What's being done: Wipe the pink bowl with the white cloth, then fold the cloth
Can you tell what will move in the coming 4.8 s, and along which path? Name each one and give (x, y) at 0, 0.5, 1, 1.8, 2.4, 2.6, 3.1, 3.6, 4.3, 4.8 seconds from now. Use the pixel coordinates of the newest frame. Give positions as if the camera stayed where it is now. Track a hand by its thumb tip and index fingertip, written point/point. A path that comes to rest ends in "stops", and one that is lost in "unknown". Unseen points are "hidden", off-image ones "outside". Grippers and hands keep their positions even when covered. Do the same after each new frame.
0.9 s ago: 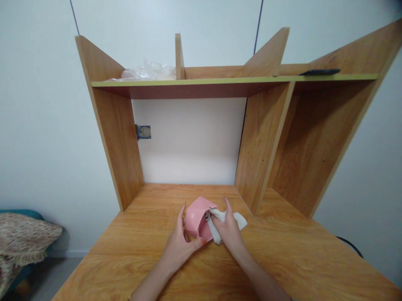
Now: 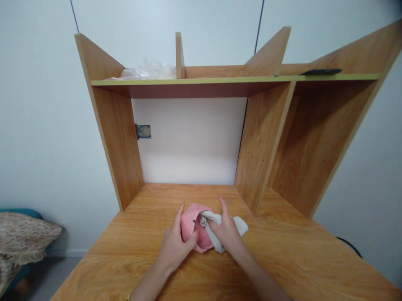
pink bowl: (196, 227) (196, 218) (198, 233) (197, 220) (198, 216) (196, 218) (199, 231) (198, 219) (197, 222) (200, 225)
white cloth: (220, 231) (218, 236) (223, 230) (222, 239) (223, 242) (223, 242) (226, 241) (224, 241) (224, 236) (226, 239)
left hand: (195, 231)/(183, 206) (203, 235)/(192, 216) (197, 242)/(188, 210) (200, 240)/(188, 209) (202, 230)/(184, 210) (204, 231)/(184, 213) (196, 243)/(187, 206) (205, 234)/(188, 208) (195, 227)/(182, 205) (200, 237)/(191, 210)

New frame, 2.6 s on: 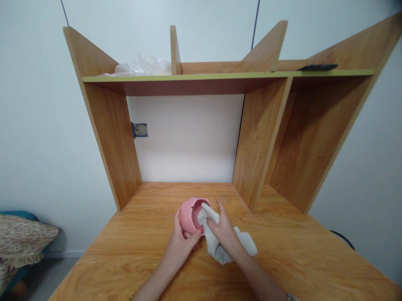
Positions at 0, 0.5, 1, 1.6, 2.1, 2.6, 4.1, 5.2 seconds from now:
pink bowl: (194, 216) (197, 228) (195, 216) (195, 220) (198, 223) hidden (198, 227) (198, 230)
white cloth: (221, 239) (223, 238) (221, 238) (221, 233) (224, 236) (222, 234) (228, 233) (229, 232)
left hand: (202, 229)/(181, 211) (194, 240)/(185, 205) (203, 231)/(185, 206) (193, 225)/(180, 203) (198, 235)/(188, 208) unknown

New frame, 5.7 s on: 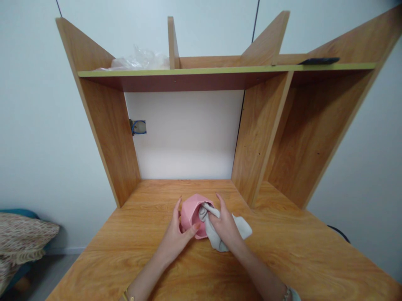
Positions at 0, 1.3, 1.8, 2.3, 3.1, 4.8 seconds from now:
pink bowl: (195, 215) (191, 223) (177, 206) (181, 205) (221, 197) (239, 206)
white cloth: (221, 229) (214, 221) (211, 225) (200, 239) stops
left hand: (196, 222)/(182, 201) (185, 218)/(187, 220) (166, 204)/(169, 217) (169, 204)/(171, 223) (186, 213)/(182, 200) (173, 219)/(170, 208)
right hand: (212, 214)/(216, 194) (206, 209)/(212, 193) (204, 211)/(208, 204) (204, 200)/(195, 202) (234, 199)/(232, 189) (220, 224)/(218, 218)

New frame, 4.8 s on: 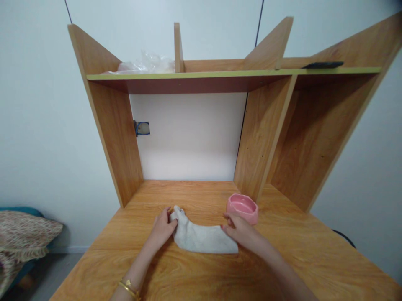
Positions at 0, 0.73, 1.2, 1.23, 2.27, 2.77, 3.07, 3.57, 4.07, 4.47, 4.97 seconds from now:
white cloth: (203, 237) (207, 252) (208, 245) (207, 245) (209, 240) (205, 239) (191, 243) (201, 240) (198, 247) (217, 245) (256, 239)
left hand: (175, 220)/(172, 208) (176, 223)/(175, 223) unknown
right hand: (223, 226)/(221, 219) (232, 238)/(230, 234) (239, 237)/(236, 233) (239, 237)/(236, 232) (242, 234)/(242, 229) (214, 223)/(209, 211) (202, 227)/(196, 216) (177, 255)/(176, 239) (209, 243)/(204, 234) (232, 244)/(234, 230) (269, 236)/(276, 230)

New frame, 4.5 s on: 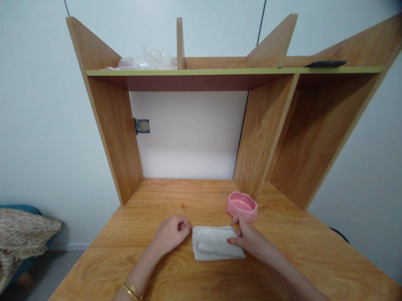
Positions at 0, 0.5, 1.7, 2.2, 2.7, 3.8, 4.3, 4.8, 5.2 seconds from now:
white cloth: (217, 242) (255, 236) (261, 238) stops
left hand: (187, 228)/(188, 235) (186, 227)/(187, 232) (199, 237)/(190, 219) (200, 237)/(190, 218) unknown
right hand: (232, 241)/(234, 228) (268, 233)/(275, 227) (202, 238)/(203, 221) stops

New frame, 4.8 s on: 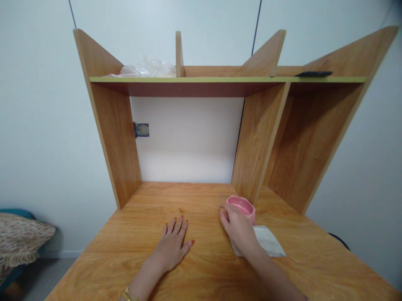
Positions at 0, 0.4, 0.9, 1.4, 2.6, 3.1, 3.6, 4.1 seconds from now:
pink bowl: (241, 209) (241, 209) (238, 210) (199, 229) (142, 208) stops
white cloth: (263, 242) (263, 242) (263, 242) (263, 242) (263, 242) (263, 242) (243, 239) (218, 233)
right hand: (223, 212)/(220, 209) (249, 206)/(253, 209) (249, 209)/(247, 211) (211, 222)/(204, 216) (204, 234)/(199, 222) (217, 233)/(219, 238) (252, 250)/(242, 241) (219, 242)/(213, 238)

